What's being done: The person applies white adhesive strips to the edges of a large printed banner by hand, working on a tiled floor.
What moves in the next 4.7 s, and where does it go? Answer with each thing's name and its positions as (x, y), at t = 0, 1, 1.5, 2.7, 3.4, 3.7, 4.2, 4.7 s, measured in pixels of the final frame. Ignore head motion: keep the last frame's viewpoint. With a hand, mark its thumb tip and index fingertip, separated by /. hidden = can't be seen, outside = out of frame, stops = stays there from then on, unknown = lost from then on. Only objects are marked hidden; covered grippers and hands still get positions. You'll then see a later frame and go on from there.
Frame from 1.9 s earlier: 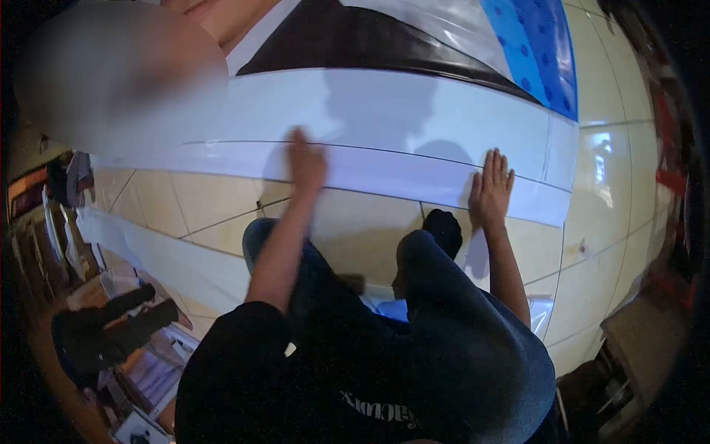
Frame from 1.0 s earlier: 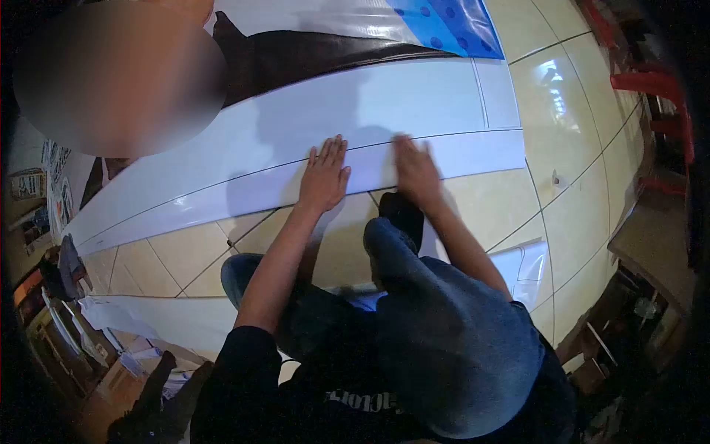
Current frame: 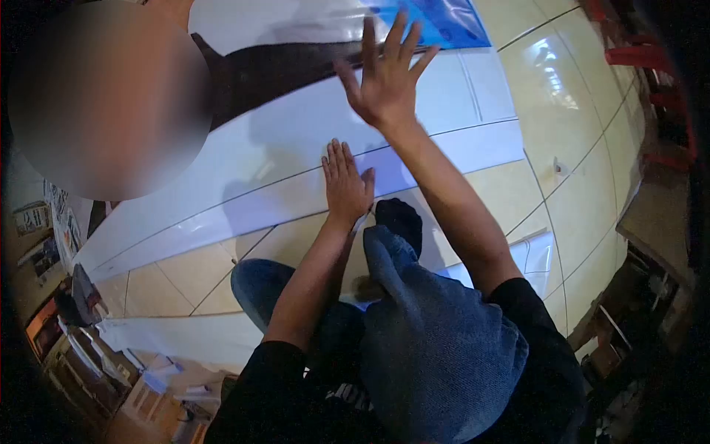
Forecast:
left hand: (373, 170)/(342, 145) (380, 170)/(338, 141) (380, 176)/(340, 145) (399, 154)/(382, 124) (368, 153)/(355, 127) (380, 155)/(372, 127) (427, 134)/(424, 106) (418, 160)/(413, 131)
right hand: (337, 67)/(369, 19) (356, 99)/(364, 66) (339, 77)/(354, 36) (487, 122)/(513, 112) (466, 125)/(477, 104) (457, 87)/(468, 67) (460, 113)/(480, 92) (503, 133)/(527, 127)

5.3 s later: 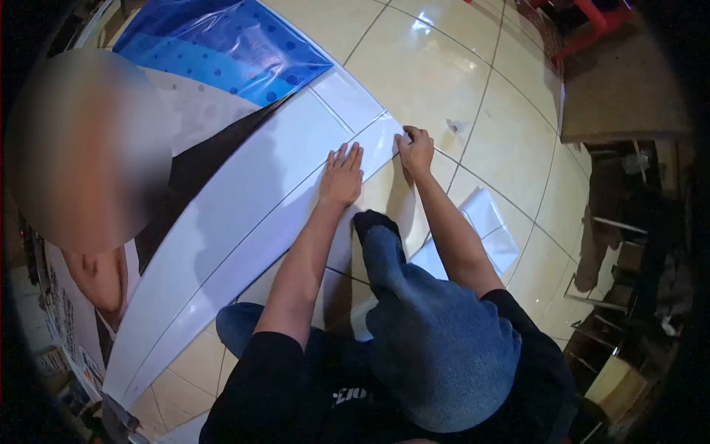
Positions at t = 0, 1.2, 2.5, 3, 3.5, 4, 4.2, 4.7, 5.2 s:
small white glue bottle: (456, 128) (456, 128) (404, 121) (394, 119) (429, 114) (444, 114) (453, 116) stops
left hand: (359, 172)/(359, 148) (380, 112)/(380, 112) (402, 142)/(382, 118) (400, 143)/(382, 118) (395, 146)/(377, 124) (403, 110)/(387, 88) (392, 88)/(374, 67) (392, 121)/(386, 101) unknown
right hand: (399, 139)/(407, 129) (417, 152)/(419, 143) (405, 125)/(408, 117) (398, 120)/(400, 114) (425, 114)/(431, 111) (440, 118)/(445, 117) (448, 116)/(452, 118) (454, 137)/(468, 127) (351, 64)/(378, 36)

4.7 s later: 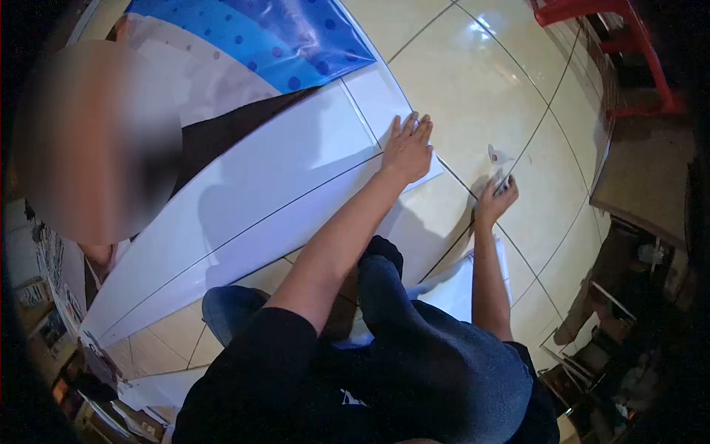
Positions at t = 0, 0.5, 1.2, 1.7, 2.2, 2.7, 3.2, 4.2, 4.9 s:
right hand: (489, 181)/(507, 175) (400, 76)/(444, 51) (406, 100)/(435, 80) (404, 95)/(437, 79) (334, 140)/(347, 107) (383, 141)/(410, 115) (330, 130)/(341, 93) (238, 226)/(231, 196) (204, 283)/(193, 263)

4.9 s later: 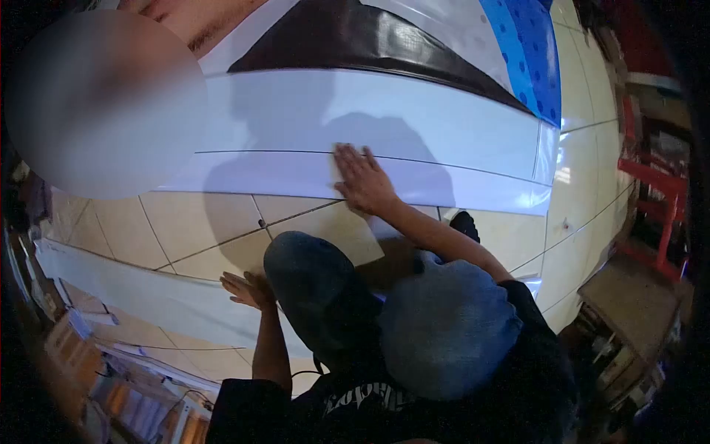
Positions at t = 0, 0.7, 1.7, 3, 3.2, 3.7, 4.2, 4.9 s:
left hand: (244, 270)/(224, 273) (248, 270)/(225, 273) (245, 271)/(224, 274) (244, 275)/(223, 278) (243, 277)/(222, 279) (200, 165)/(195, 140) (181, 172)/(171, 152) (170, 164)/(171, 153)
right hand: (337, 182)/(338, 151) (500, 190)/(507, 174) (545, 195)/(554, 183) (472, 180)/(477, 171) (431, 173)/(437, 165) (434, 178)/(435, 156) (436, 177)/(437, 156) unknown

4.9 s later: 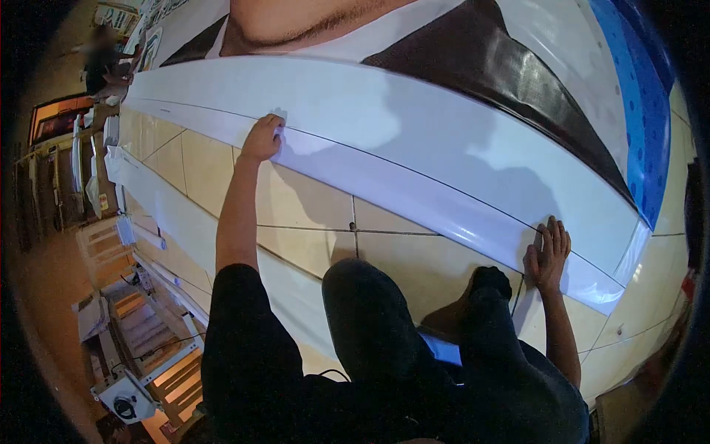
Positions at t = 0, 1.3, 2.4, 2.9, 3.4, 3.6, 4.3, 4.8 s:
small white glue bottle: (621, 331) (621, 331) (621, 331) (637, 314) (686, 234) hidden hidden hidden
left hand: (276, 135)/(281, 124) (242, 123)/(237, 120) (413, 213)/(407, 201) (636, 201)/(639, 180) (664, 160)/(663, 139) (662, 157)/(660, 135) (659, 168)/(653, 143) (667, 155)/(664, 127)

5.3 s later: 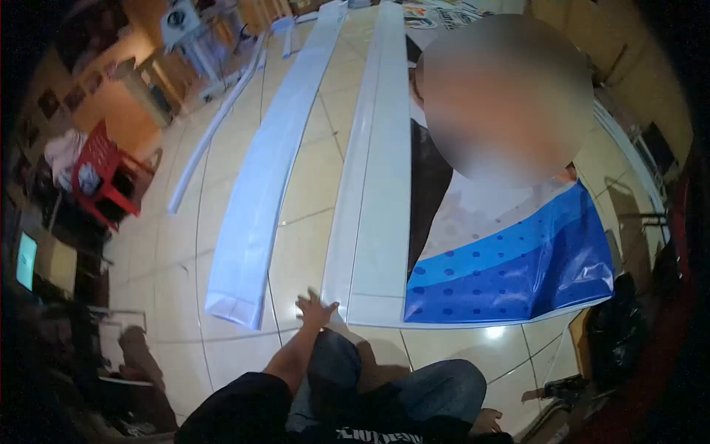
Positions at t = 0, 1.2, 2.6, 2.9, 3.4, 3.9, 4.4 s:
large printed banner: (466, 183) (434, 180) (346, 190) (339, 227) (327, 235) (330, 202) (362, 201)
left hand: (337, 303)/(309, 292) (318, 311)/(324, 314) (453, 405)/(464, 394) (322, 343)/(327, 328) (227, 314)/(219, 312) (273, 313)/(259, 302) (257, 319)/(248, 316)
right hand: (496, 407)/(507, 411) (404, 323)/(405, 321) (419, 369)/(416, 366) (442, 356)/(437, 353) (464, 341)/(456, 336) (554, 285)/(549, 275) (493, 330)/(498, 329)

